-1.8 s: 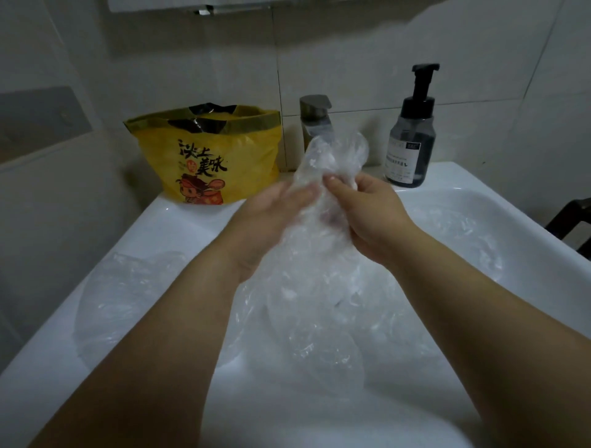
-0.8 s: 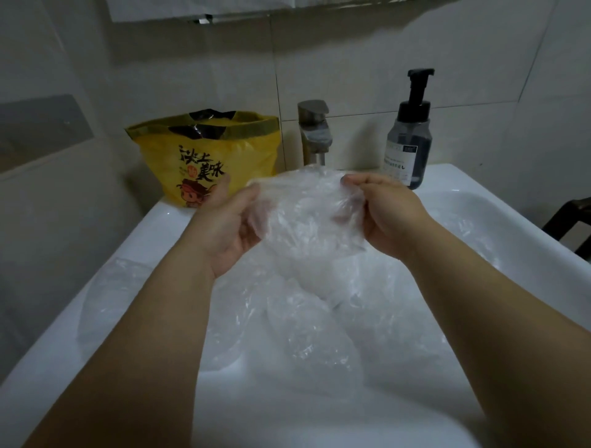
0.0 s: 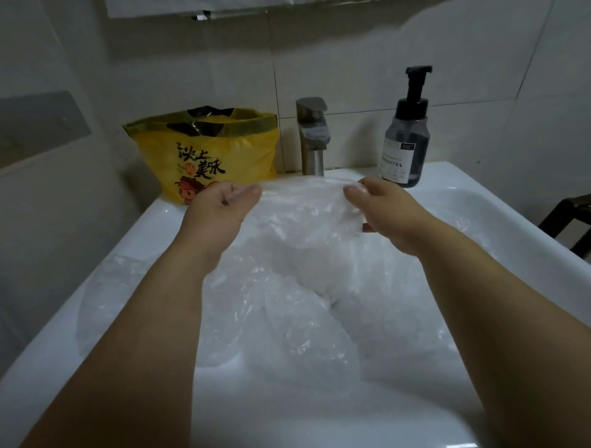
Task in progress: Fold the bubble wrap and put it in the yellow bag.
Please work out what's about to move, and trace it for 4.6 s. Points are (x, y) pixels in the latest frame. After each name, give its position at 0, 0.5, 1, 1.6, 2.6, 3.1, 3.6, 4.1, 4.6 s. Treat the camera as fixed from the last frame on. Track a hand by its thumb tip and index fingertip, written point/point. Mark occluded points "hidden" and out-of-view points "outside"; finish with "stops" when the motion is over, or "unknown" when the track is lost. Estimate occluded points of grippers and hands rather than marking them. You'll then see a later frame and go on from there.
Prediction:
clear plastic wrap: (305, 209) (314, 200) (315, 182) (327, 208) (292, 196) (300, 208) (288, 209) (300, 194) (306, 208)
left hand: (264, 184)/(261, 196) (254, 169)/(244, 171) (316, 224)/(319, 217) (322, 244)/(323, 251) (286, 224)/(299, 191) (276, 163)/(293, 189) (278, 193)/(287, 189) (291, 196)/(300, 193) (282, 214)/(286, 210)
right hand: (342, 186)/(339, 195) (353, 158)/(358, 170) (344, 159)/(288, 204) (346, 154)/(320, 167) (297, 187)/(291, 206) (302, 210)/(308, 193) (292, 206)/(289, 211) (313, 199)/(301, 190) (332, 197)/(322, 191)

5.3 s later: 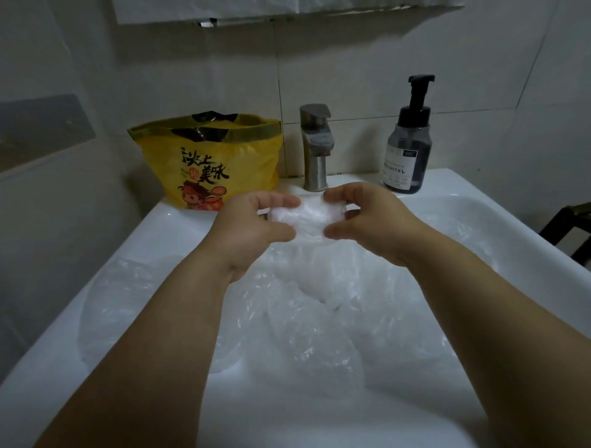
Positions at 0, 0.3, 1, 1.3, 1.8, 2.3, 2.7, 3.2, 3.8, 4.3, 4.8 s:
clear plastic wrap: (307, 217) (309, 213) (300, 202) (299, 209) (283, 203) (289, 206) (308, 217) (307, 214) (291, 196) (271, 205) (245, 194)
left hand: (297, 234)/(302, 203) (291, 213)/(292, 190) (278, 191)/(282, 198) (279, 177)/(287, 189) (276, 171)/(304, 187) (278, 179)/(285, 193) (287, 223)/(295, 220) (288, 201)/(295, 210) (273, 187)/(274, 183) (279, 179)/(313, 189) (220, 143)/(225, 185)
right hand: (322, 229)/(318, 190) (326, 223)/(319, 191) (318, 215)/(313, 221) (314, 222)/(313, 239) (296, 217)/(290, 232) (303, 212)/(295, 218) (330, 210)/(319, 203) (328, 211)/(321, 212) (316, 213)/(308, 212) (292, 221)/(284, 231) (267, 202)/(264, 213)

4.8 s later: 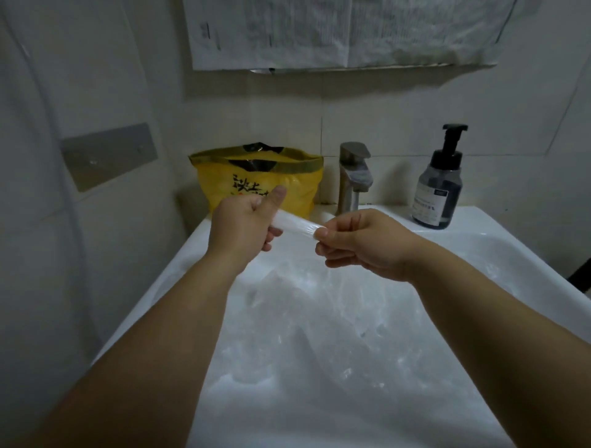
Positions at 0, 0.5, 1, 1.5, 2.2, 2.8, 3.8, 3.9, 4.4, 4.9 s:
clear plastic wrap: (295, 224) (262, 138) hidden hidden hidden hidden hidden hidden hidden hidden
clear plastic wrap: (344, 358) (344, 358) (344, 358) (344, 358) (344, 358) (340, 333) (352, 264) (351, 261) (348, 285) (343, 264)
left hand: (279, 180)/(278, 214) (215, 129)/(224, 145) (222, 153)/(224, 151) (223, 155)/(225, 153) (221, 159)/(211, 141) (295, 257)/(289, 243) (332, 248)/(344, 246) (336, 260)/(346, 247) (345, 278)/(356, 254) (335, 246)/(331, 241)
right hand: (315, 232)/(310, 241) (279, 125)/(277, 125) (272, 171)/(277, 175) (233, 133)/(244, 156) (260, 118)/(272, 138) (326, 275)/(324, 282) (360, 265)/(347, 249) (357, 262)/(348, 245) (345, 247)/(344, 238) (359, 221)/(374, 207)

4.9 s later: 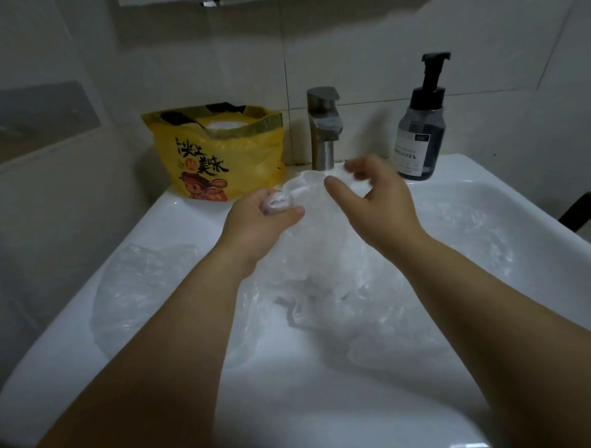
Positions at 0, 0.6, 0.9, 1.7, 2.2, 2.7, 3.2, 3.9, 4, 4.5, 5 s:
clear plastic wrap: (309, 222) (320, 234) (314, 229) (332, 249) (291, 214) (327, 209) (312, 204) (314, 192) (313, 191) (316, 217) (291, 177)
left hand: (304, 205)/(299, 200) (321, 217)/(316, 205) (280, 202)/(294, 196) (298, 168)/(284, 157) (277, 170)/(283, 175) (276, 181)/(261, 151) (281, 206)/(276, 179) (265, 181)/(262, 175) (263, 173)/(261, 171) (285, 212)/(286, 204) (276, 157)/(320, 183)
right hand: (327, 172)/(345, 156) (317, 201)/(313, 201) (340, 185)/(337, 183) (343, 210)/(321, 198) (324, 195)/(314, 209) (377, 179)/(375, 158) (357, 198)/(361, 163) (380, 154)/(373, 162) (379, 156)/(371, 162) (370, 158)/(374, 151) (309, 203)/(313, 217)

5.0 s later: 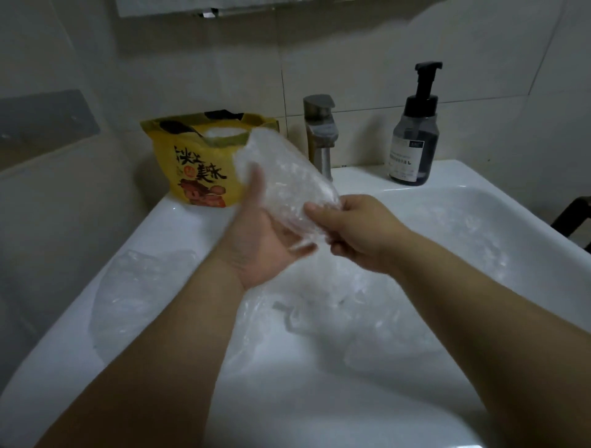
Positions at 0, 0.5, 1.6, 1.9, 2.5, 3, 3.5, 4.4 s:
clear plastic wrap: (288, 183) (266, 204) (305, 221) (314, 217) (310, 208) (315, 197) (315, 216) (289, 189)
left hand: (272, 165)/(316, 189) (249, 175)/(251, 184) (299, 242)/(318, 222) (310, 231)/(316, 217) (295, 191)/(302, 190) (287, 205)/(299, 192) (283, 208)/(296, 209) (329, 189)/(337, 206)
right hand: (306, 209)/(309, 222) (293, 237)/(314, 247) (305, 210)/(319, 223) (311, 217)/(311, 211) (300, 220)/(296, 218) (342, 201)/(336, 192) (328, 186)/(328, 202) (306, 210)/(298, 220)

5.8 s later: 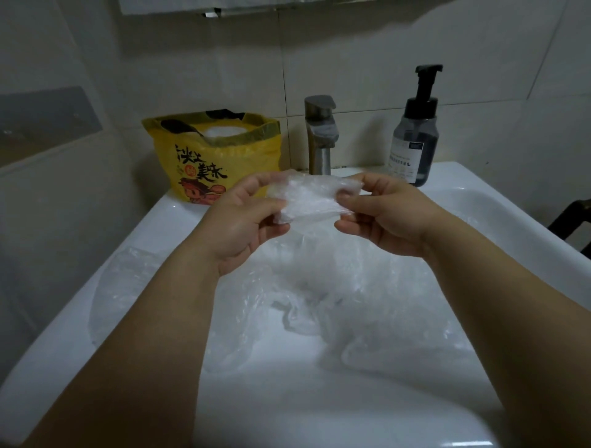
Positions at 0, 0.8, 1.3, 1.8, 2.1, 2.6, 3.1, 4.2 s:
clear plastic wrap: (314, 197) (311, 207) (316, 210) (314, 211) (314, 219) (317, 207) (303, 213) (276, 221)
left hand: (286, 203)/(291, 178) (297, 208)/(284, 187) (287, 213)/(299, 204) (292, 212)/(294, 207) (294, 220)/(296, 211) (300, 203)/(301, 204) (297, 209)/(299, 204) (243, 170)/(261, 196)
right hand: (333, 198)/(327, 187) (332, 185)/(325, 198) (336, 209)/(327, 197) (335, 211)/(330, 203) (334, 214)/(326, 209) (331, 189)/(330, 204) (323, 219)/(321, 238) (277, 225)/(284, 247)

